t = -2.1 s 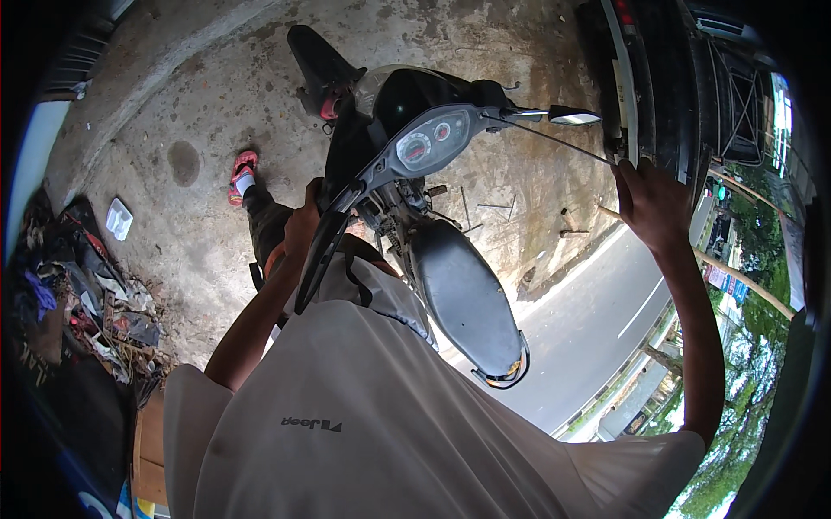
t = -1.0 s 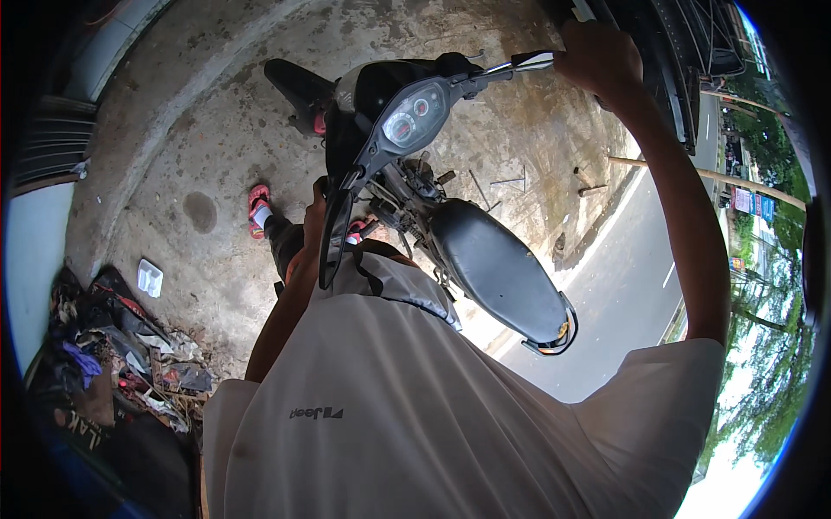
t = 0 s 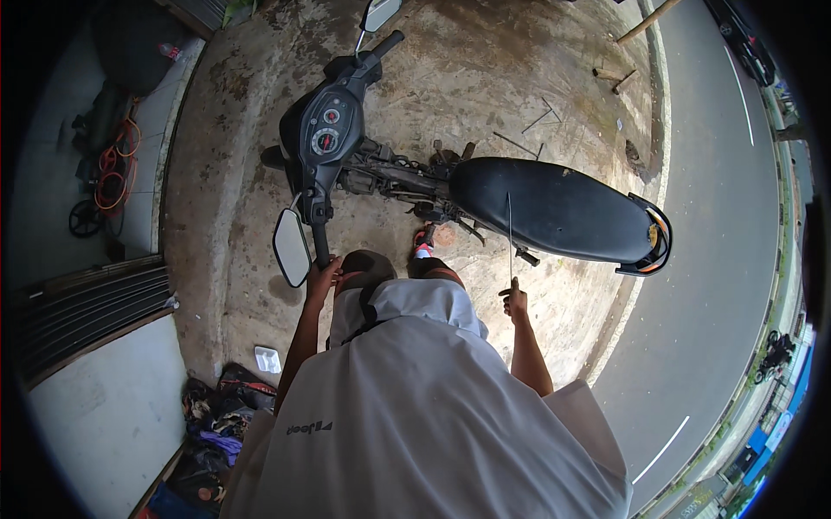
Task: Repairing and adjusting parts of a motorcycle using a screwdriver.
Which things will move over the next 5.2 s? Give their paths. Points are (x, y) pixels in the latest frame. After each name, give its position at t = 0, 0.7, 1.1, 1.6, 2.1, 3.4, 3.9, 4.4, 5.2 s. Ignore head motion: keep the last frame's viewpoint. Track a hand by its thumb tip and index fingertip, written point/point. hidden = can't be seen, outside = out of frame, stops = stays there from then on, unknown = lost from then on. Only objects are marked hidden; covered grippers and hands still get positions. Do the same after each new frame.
long screwdriver with black handle: (510, 254) (487, 237) (438, 254) (377, 274) (365, 275) (274, 182) (262, 171) (279, 134) (265, 182)
left hand: (338, 261)/(336, 260) (326, 358)/(327, 355) (333, 394)/(334, 391) (268, 330)/(271, 328) (221, 263)/(226, 264) (258, 126)/(261, 126) (284, 170)/(285, 169) (289, 163)/(288, 167) (333, 170)/(337, 172)
right hand: (516, 276)/(501, 294) (468, 270)/(464, 277) (433, 330)/(438, 330) (390, 304)/(397, 304) (363, 294)/(369, 301) (244, 211)/(248, 214) (235, 174)/(233, 178) (254, 136)/(251, 140) (227, 167)/(217, 171)

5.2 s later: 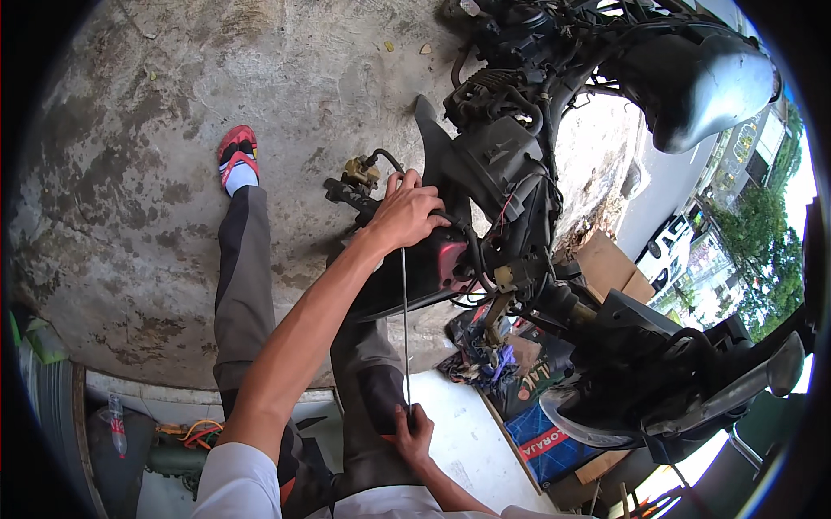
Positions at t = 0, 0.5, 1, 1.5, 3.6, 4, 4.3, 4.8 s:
long screwdriver with black handle: (406, 335) (401, 337) (381, 347) (355, 281) (78, 208) (79, 163) (52, 158) (54, 141)
left hand: (444, 226)/(438, 214) (444, 227)/(459, 214) (323, 228)/(330, 206) (38, 305)/(39, 301) outside outside unknown
right hand: (398, 407)/(408, 422) (399, 408)/(406, 422) (390, 392)/(387, 402) (357, 344)/(352, 356) (28, 211)/(32, 219) unknown

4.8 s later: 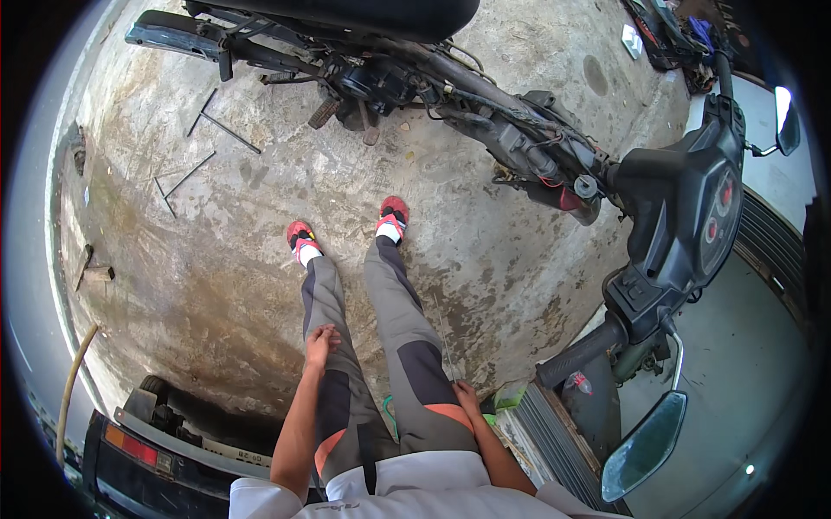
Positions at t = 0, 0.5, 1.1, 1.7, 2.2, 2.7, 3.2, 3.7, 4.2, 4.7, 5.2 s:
long screwdriver with black handle: (451, 359) (455, 337) (487, 344) (524, 369) (587, 351) (652, 268) (686, 206) (660, 163) (672, 102) (674, 38) outside
left hand: (328, 329)/(334, 325) (241, 293)/(244, 288) (264, 319)/(259, 307) (445, 348)/(427, 334) (588, 277)/(568, 259) (553, 281)/(526, 274) (635, 268)/(617, 263) (613, 283)/(599, 282) (625, 213)/(613, 211) (654, 188)/(663, 171) (644, 161)/(630, 189)
right hand: (451, 382)/(449, 383) (448, 374)/(444, 370) (480, 362)/(475, 364) (520, 378)/(515, 378) (587, 357)/(583, 353) (607, 312)/(603, 312) (682, 211)/(680, 211) (678, 173)/(672, 166) (676, 165)/(673, 165) (687, 62)/(682, 61) outside

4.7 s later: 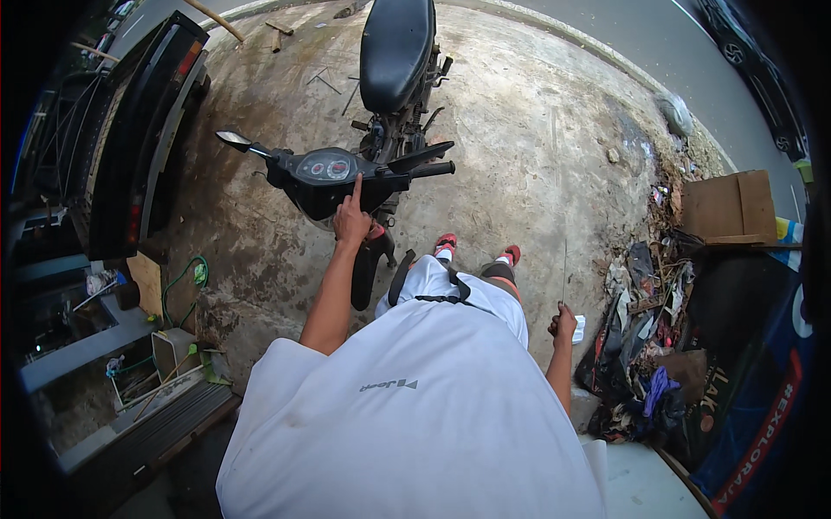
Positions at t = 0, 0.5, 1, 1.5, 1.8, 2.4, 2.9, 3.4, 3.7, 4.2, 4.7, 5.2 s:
long screwdriver with black handle: (564, 279) (529, 157) (427, 117) (388, 115) (371, 104) (365, 109) (372, 133) (373, 122) (383, 114) (381, 114) (360, 108) (353, 110)
left hand: (360, 211)/(357, 174) (377, 209)/(350, 192) (374, 196)/(392, 190) (395, 193)/(403, 179) (401, 190)/(410, 180) (402, 189)/(412, 180) (406, 191)/(414, 182) (412, 192)/(417, 186) (412, 191)/(417, 186) (410, 190)/(416, 185) (409, 194)/(418, 183) (404, 190)/(412, 184)
right hand: (558, 306)/(556, 306) (563, 188)/(557, 186) (489, 117)/(482, 119) (408, 69)/(403, 73) (382, 53)/(377, 58) (376, 56)/(370, 63) (410, 90)/(390, 98) (404, 79)/(391, 85) (409, 66)/(401, 69) (407, 64)/(395, 71) (373, 64)/(355, 62) (359, 63)/(357, 63)

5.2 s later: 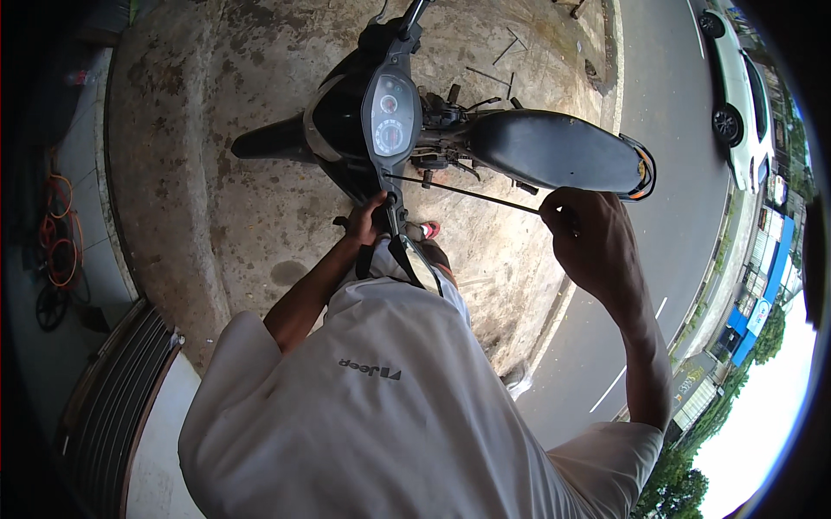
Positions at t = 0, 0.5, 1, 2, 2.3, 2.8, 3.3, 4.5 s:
long screwdriver with black handle: (483, 197) (470, 198) (467, 200) (470, 192) (464, 193) (468, 188) (468, 199) (423, 303)
left hand: (381, 195)/(389, 200) (384, 196)/(391, 202) (389, 196)/(395, 200) (378, 196)/(389, 201) (373, 194)/(393, 201) (377, 194)/(390, 201) (380, 194)/(390, 199) (371, 288)/(370, 274)
right hand: (551, 218)/(551, 213) (530, 217)/(540, 218) (534, 219)/(538, 217) (533, 223)/(527, 209) (529, 232)/(538, 227) (521, 213)/(514, 178) (511, 232)/(527, 216) (420, 332)/(417, 333)

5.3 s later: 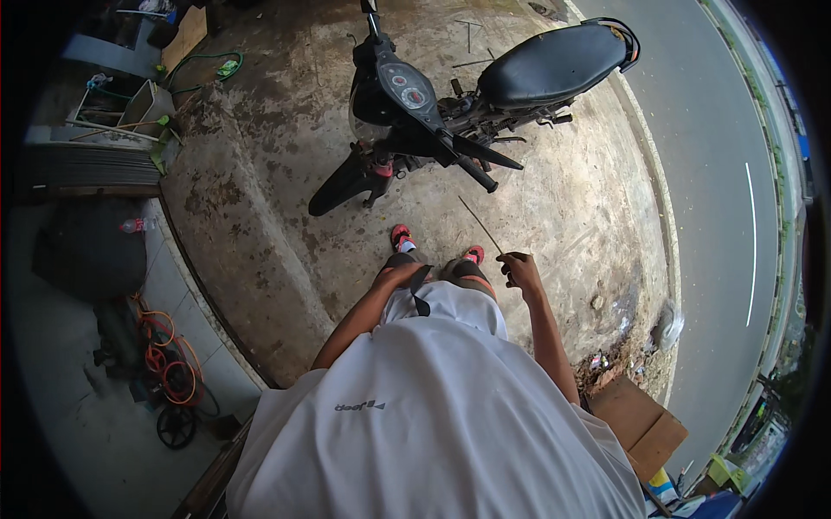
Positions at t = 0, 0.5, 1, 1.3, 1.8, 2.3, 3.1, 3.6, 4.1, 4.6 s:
long screwdriver with black handle: (487, 232) (503, 241) (538, 240) (603, 273) (575, 281) (595, 235) (588, 181) (612, 219) (617, 179) (631, 102)
left hand: (426, 278)/(425, 274) (375, 255)/(370, 257) (440, 231)/(437, 228) (435, 156)/(436, 162) (432, 155)/(430, 160) (432, 176)/(432, 180) (420, 202)/(415, 196) (378, 188)/(380, 202) (377, 191)/(377, 204) (386, 201)/(389, 209)
right hand: (505, 256)/(498, 259) (503, 280)/(491, 278) (529, 274)/(519, 271) (585, 287)/(579, 283) (568, 289)/(562, 288) (590, 243)/(583, 243) (591, 201)/(587, 201) (609, 232)/(606, 238) (615, 189)/(614, 194) (627, 120)/(623, 130)

